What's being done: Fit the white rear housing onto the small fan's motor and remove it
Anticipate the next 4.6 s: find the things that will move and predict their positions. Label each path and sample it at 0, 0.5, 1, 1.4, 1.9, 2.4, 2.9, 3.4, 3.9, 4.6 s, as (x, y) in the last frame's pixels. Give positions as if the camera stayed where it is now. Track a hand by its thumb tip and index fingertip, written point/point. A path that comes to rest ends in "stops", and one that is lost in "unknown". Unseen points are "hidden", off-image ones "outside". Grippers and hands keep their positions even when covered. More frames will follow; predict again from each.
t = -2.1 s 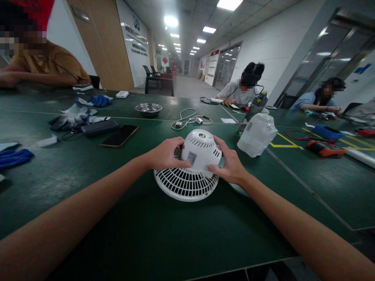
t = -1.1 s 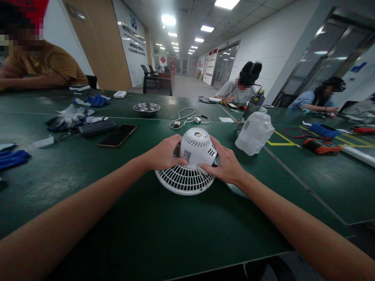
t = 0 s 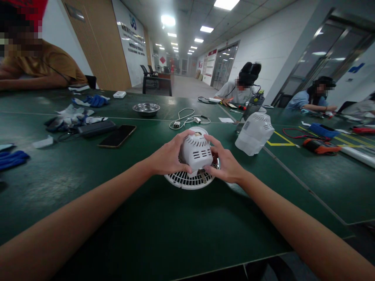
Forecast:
white fan grille with motor: (190, 169) (191, 162) (194, 144) (195, 147) (190, 147) stops
small white vented rear housing: (196, 152) (202, 144) (213, 131) (212, 146) (230, 140) (230, 142) (230, 142) hidden hidden hidden
stack of white plastic housings: (254, 133) (254, 133) (254, 133) (254, 133) (254, 133) (257, 133) (268, 114) (241, 127) (256, 127) (257, 127)
left hand: (193, 171)/(194, 132) (178, 139)/(176, 128) (167, 131)/(173, 134) (179, 142)/(177, 142) (176, 143)/(174, 143) stops
right hand: (203, 168)/(203, 135) (207, 161)/(213, 130) (215, 144)/(211, 137) (213, 144)/(200, 146) (227, 147)/(234, 132) (250, 137)/(267, 128) (250, 129)/(269, 126) (232, 137)/(247, 131) (250, 134)/(265, 128) (258, 128)/(272, 121)

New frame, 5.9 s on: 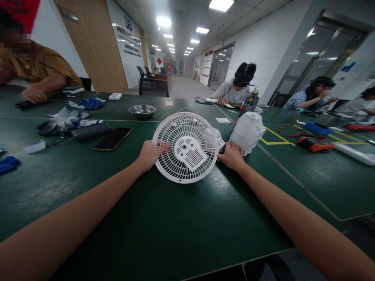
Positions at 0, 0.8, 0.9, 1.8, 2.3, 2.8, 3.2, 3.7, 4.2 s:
white fan grille with motor: (186, 148) (188, 146) (192, 143) (186, 165) (185, 165) (184, 167) (185, 170) (184, 179) (185, 178)
small white vented rear housing: (219, 142) (208, 145) (209, 145) (214, 141) (214, 135) (196, 148) (197, 146) (198, 152) (198, 152)
left hand: (170, 145)/(169, 144) (169, 139)/(169, 143) (167, 137)/(171, 141) (173, 144)/(174, 149) (173, 144)/(173, 149) (173, 145)/(175, 141) (183, 164)/(186, 142) (186, 168)/(189, 150) (186, 168)/(188, 150)
right hand: (213, 153)/(223, 146) (205, 147)/(196, 153) unknown

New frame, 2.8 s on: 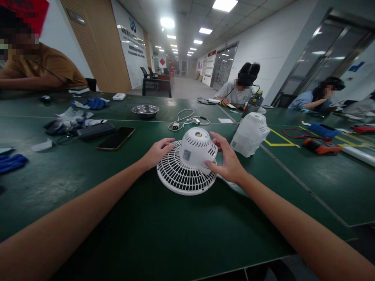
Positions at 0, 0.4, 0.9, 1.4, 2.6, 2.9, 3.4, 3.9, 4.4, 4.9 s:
white fan grille with motor: (186, 168) (187, 170) (186, 180) (187, 179) (185, 180) (190, 170) (189, 170) (190, 169) (189, 167) (188, 166)
left hand: (175, 145)/(177, 141) (186, 164)/(188, 142) (188, 169)/(191, 150) (188, 169)/(190, 151) (189, 173)/(193, 150) (186, 162)/(192, 135) (194, 175)/(194, 131) (190, 167)/(188, 130) (167, 139)/(169, 135) (169, 149)/(172, 144)
right hand: (205, 163)/(209, 134) (205, 164)/(207, 137) (206, 169)/(206, 139) (207, 168)/(207, 138) (202, 172)/(204, 139) (205, 172)/(205, 137) (206, 172)/(203, 139) (209, 169)/(207, 137) (218, 156)/(210, 138) (198, 175)/(207, 134)

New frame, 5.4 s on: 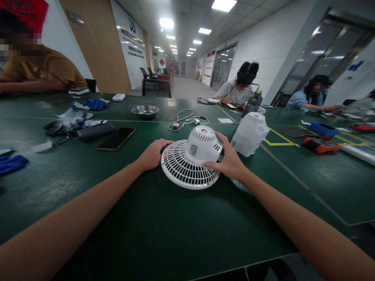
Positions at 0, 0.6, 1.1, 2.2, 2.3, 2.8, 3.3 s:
white fan grille with motor: (190, 163) (193, 153) (195, 150) (185, 146) stops
small white vented rear housing: (204, 145) (210, 134) (223, 137) (226, 145) (226, 145) hidden hidden
stack of white plastic housings: (250, 134) (250, 134) (250, 134) (258, 121) (263, 115) (244, 126) (258, 128)
left hand: (173, 153)/(175, 143) (177, 144)/(177, 144) (174, 143)/(174, 147) (170, 143)/(169, 146) stops
right hand: (205, 165)/(213, 131) (216, 144)/(211, 145) (223, 142)/(230, 129) (245, 134)/(263, 129) (246, 130)/(266, 124) (236, 137)/(252, 128) (256, 131)/(272, 125)

